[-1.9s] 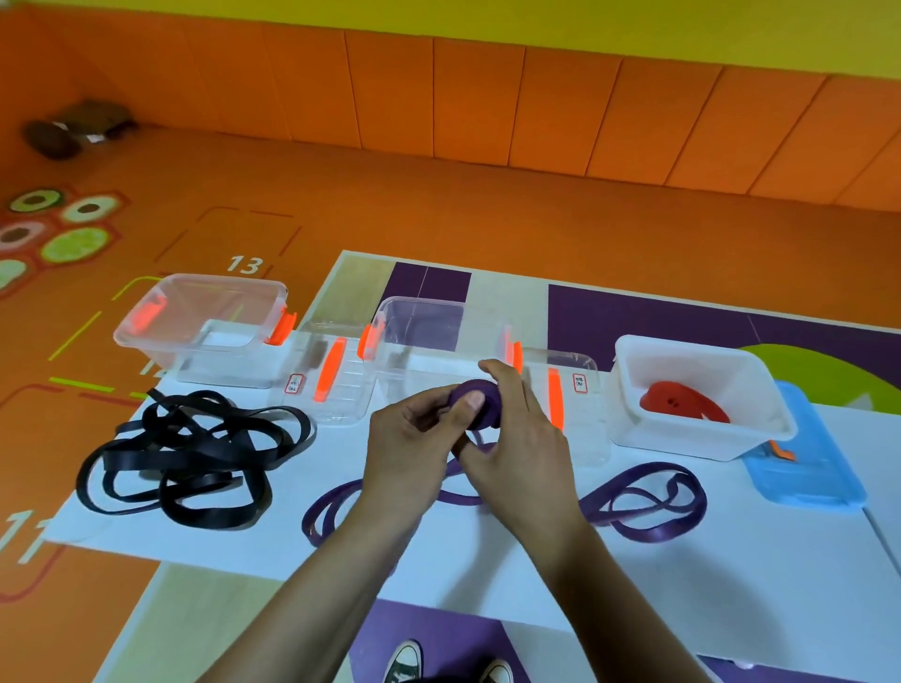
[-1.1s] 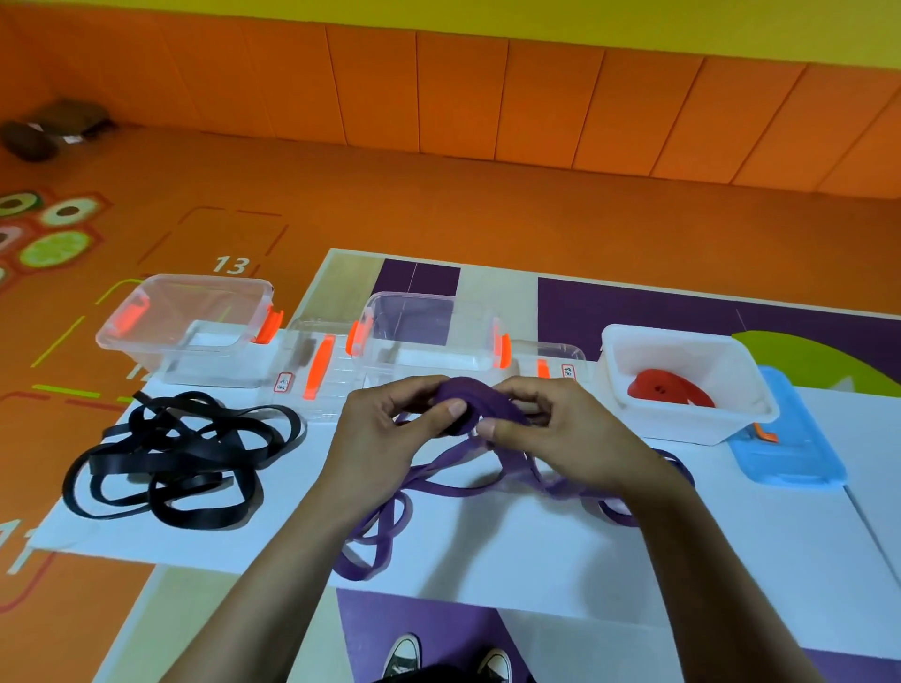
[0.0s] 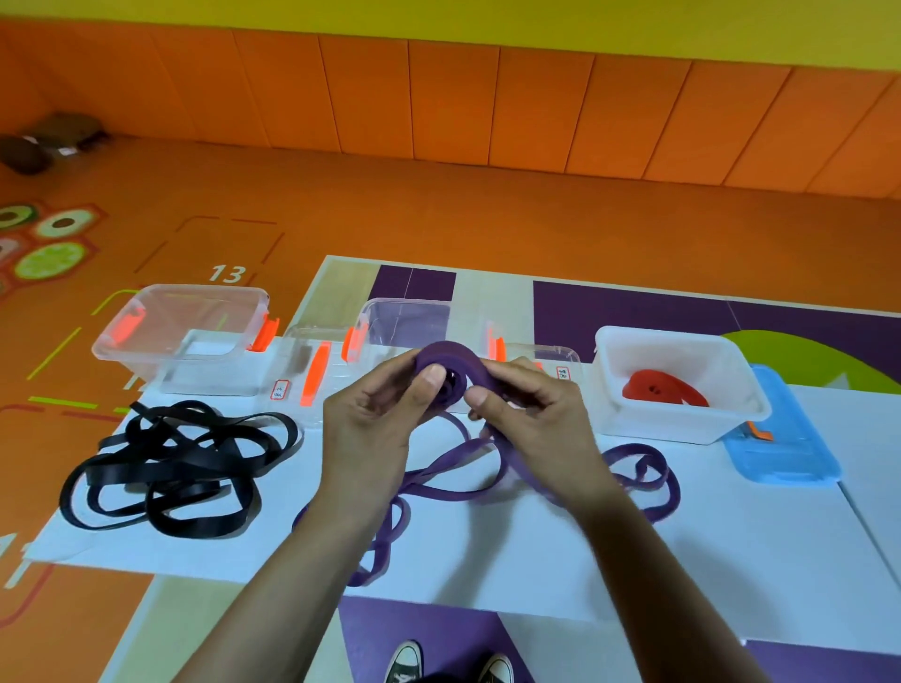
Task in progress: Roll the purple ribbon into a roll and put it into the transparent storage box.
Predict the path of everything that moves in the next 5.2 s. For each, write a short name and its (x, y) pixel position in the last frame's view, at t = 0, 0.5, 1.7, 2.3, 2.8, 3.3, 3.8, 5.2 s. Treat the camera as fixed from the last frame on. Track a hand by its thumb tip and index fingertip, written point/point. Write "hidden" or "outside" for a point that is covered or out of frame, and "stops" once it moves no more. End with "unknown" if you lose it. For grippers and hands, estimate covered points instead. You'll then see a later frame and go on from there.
purple ribbon: (453, 372) (465, 413) (465, 361) (452, 391) (404, 359) (431, 365) (451, 392) (464, 382)
left hand: (437, 370)/(440, 351) (462, 422)/(461, 398) (445, 372)/(449, 354) (451, 380)/(456, 367) (398, 347)/(400, 332) (415, 347)/(420, 336) (446, 380)/(450, 367) (436, 371)/(440, 360)
right hand: (465, 393)/(461, 364) (476, 430)/(465, 401) (480, 391)/(474, 372) (477, 412)/(469, 388) (550, 472)/(560, 468) (763, 439)/(775, 376) (627, 545)/(615, 490) (487, 396)/(478, 380)

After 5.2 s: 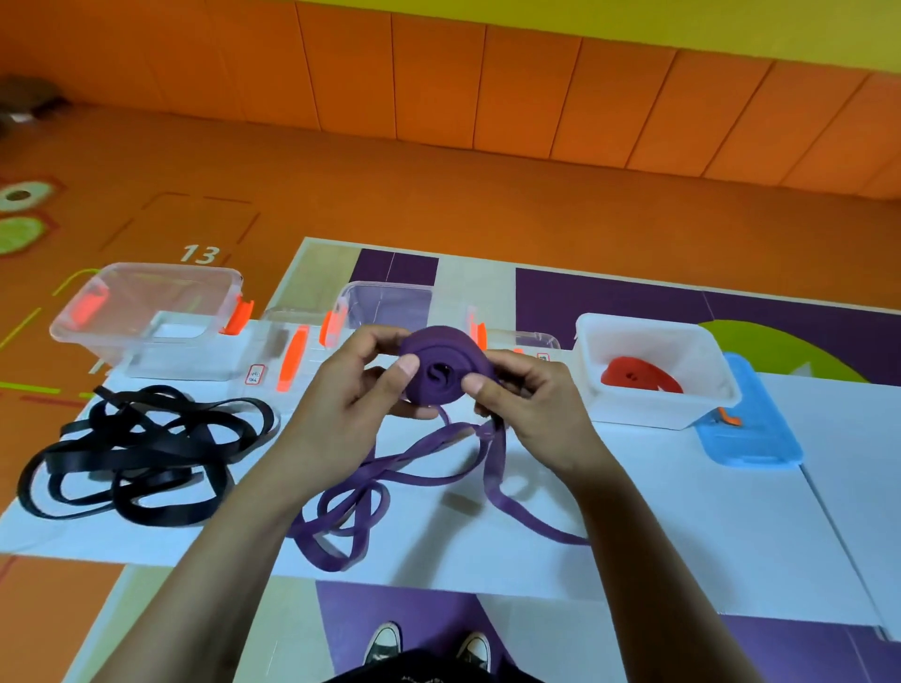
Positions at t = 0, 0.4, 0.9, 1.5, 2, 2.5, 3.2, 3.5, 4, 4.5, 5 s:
purple ribbon: (443, 366) (445, 393) (444, 354) (444, 353) (444, 350) (448, 369) (430, 341) (425, 345) (445, 383) (446, 346) (438, 341)
left hand: (415, 355)/(419, 344) (430, 382)/(431, 357) (412, 355)/(415, 338) (409, 347)/(413, 333) (404, 345)/(408, 326) (417, 377)/(424, 367) (387, 332)/(396, 328) (385, 340)/(396, 340) (433, 370)/(435, 343) (418, 334)/(419, 342) (398, 333)/(408, 334)
right hand: (468, 380)/(458, 364) (463, 388)/(448, 374) (479, 364)/(467, 338) (492, 365)/(477, 332) (482, 372)/(478, 337) (472, 375)/(465, 349) (468, 366)/(458, 362) (465, 359)/(455, 344) (460, 389)/(457, 380) (473, 357)/(463, 351) (480, 349)/(460, 339)

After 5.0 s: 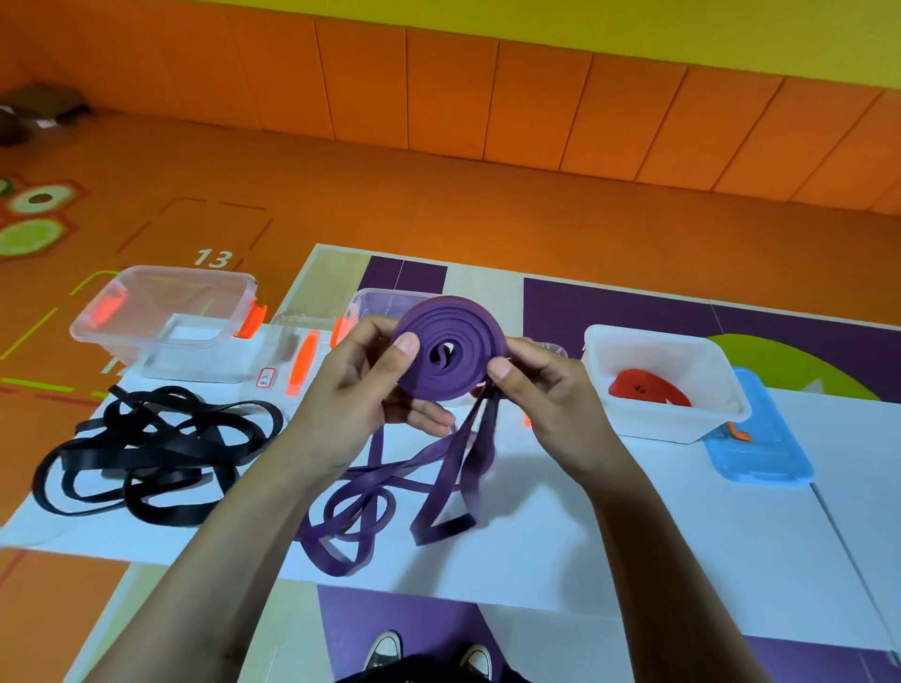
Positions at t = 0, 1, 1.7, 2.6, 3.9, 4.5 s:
purple ribbon: (450, 349) (449, 381) (429, 400) (413, 387) (333, 312) (414, 361)
left hand: (412, 340)/(421, 342) (434, 355)/(434, 354) (430, 362)/(431, 363) (406, 340)/(407, 347) (295, 293)/(299, 294) (398, 353)/(401, 340)
right hand: (491, 358)/(472, 348) (474, 380)/(467, 378) (473, 391)/(460, 380) (458, 378)/(443, 383) (517, 428)/(508, 417) (438, 318)/(425, 297)

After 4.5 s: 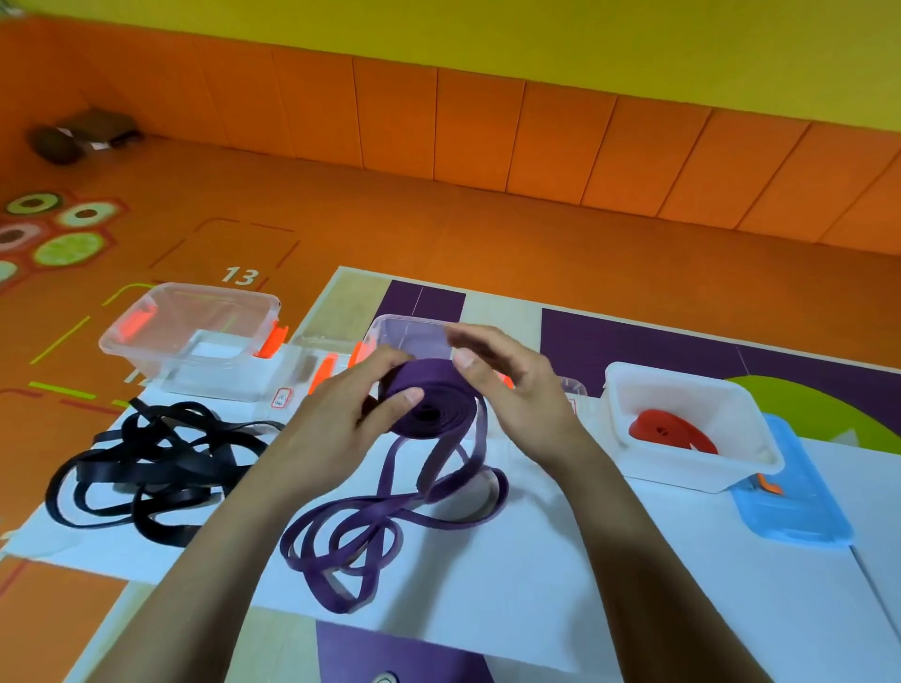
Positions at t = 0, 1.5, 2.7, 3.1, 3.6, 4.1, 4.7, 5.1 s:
purple ribbon: (434, 399) (452, 393) (420, 437) (422, 454) (436, 380) (429, 393) (433, 386) (436, 393)
purple ribbon: (380, 513) (380, 513) (380, 513) (380, 513) (380, 513) (380, 513) (380, 513) (414, 504)
left hand: (418, 390)/(421, 376) (420, 406)/(418, 400) (366, 414)/(363, 405) (374, 454)/(369, 427) (403, 377)/(397, 360) (410, 379)/(406, 377) (419, 375)/(423, 365) (395, 500)/(406, 474)
right hand: (460, 356)/(447, 334) (488, 381)/(478, 369) (445, 412)/(432, 403) (438, 422)/(441, 410) (459, 361)/(459, 350) (443, 378)/(451, 381) (445, 368)/(449, 364) (459, 465)/(460, 452)

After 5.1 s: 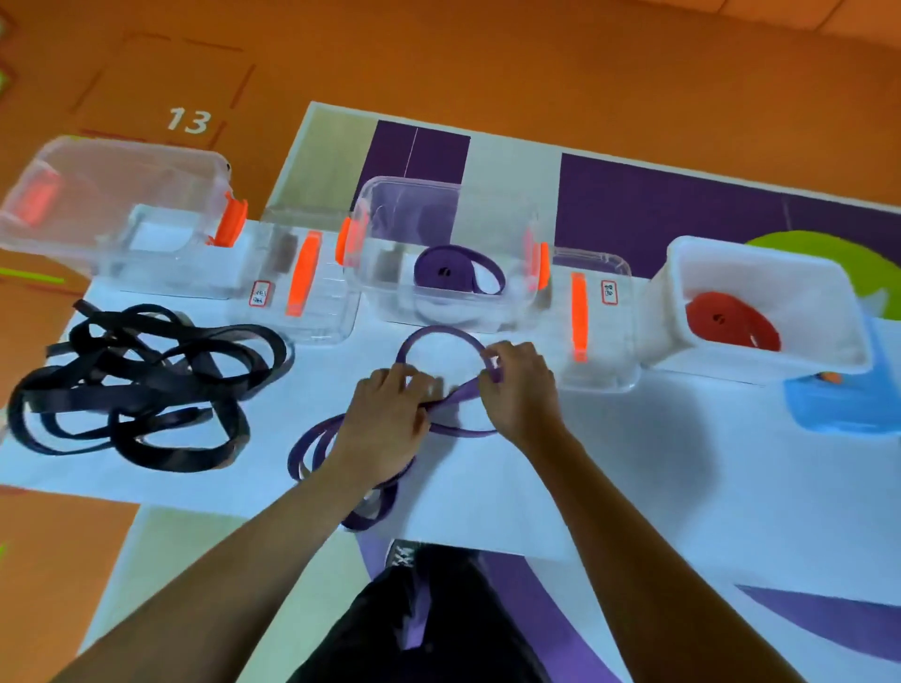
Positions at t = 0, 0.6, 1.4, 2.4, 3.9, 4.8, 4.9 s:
purple ribbon: (431, 408) (402, 428) (443, 442) (429, 429) (691, 325) (478, 459) (470, 450)
left hand: (411, 419)/(422, 389) (359, 515)/(364, 502) (366, 403)/(369, 393) (359, 272)/(335, 262) (192, 247)/(209, 252) (407, 330)/(399, 325) (381, 302)/(367, 306)
right hand: (485, 378)/(485, 359) (515, 435)/(510, 410) (526, 388)/(503, 276) (426, 319)/(436, 283) outside (413, 366)/(389, 368) (397, 370)/(382, 368)

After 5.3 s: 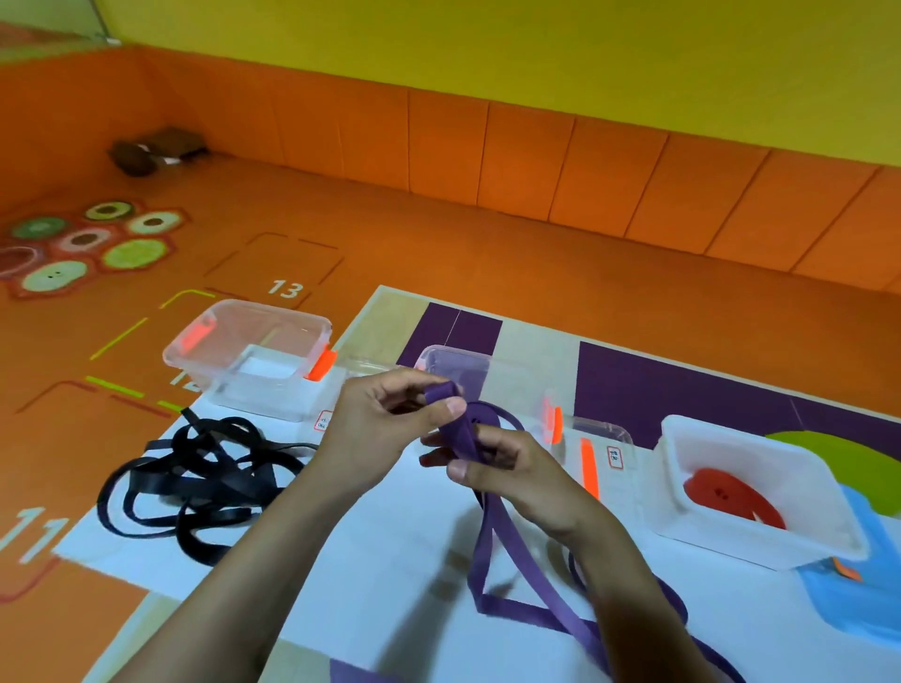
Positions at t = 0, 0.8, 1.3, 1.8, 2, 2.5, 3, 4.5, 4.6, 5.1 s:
purple ribbon: (496, 524) (516, 543) (542, 553) (527, 530) (546, 541) (532, 562) (522, 571) (531, 554) (533, 544) (501, 534)
left hand: (463, 408)/(455, 396) (455, 396)/(450, 386) (451, 438)/(469, 402) (440, 415)/(450, 390) (441, 416)/(453, 389) (442, 413)/(452, 384) (443, 435)/(441, 413) (441, 475)/(447, 458) (444, 452)/(457, 437) (440, 423)/(451, 407)
right hand: (449, 466)/(433, 442) (461, 399)/(448, 437) (468, 438)/(456, 448) (488, 457)/(466, 439) (497, 473)/(470, 458) (474, 434)/(442, 406) (436, 427)/(429, 428) (442, 455)/(477, 473) (448, 429)/(470, 455) (450, 426)/(443, 386)

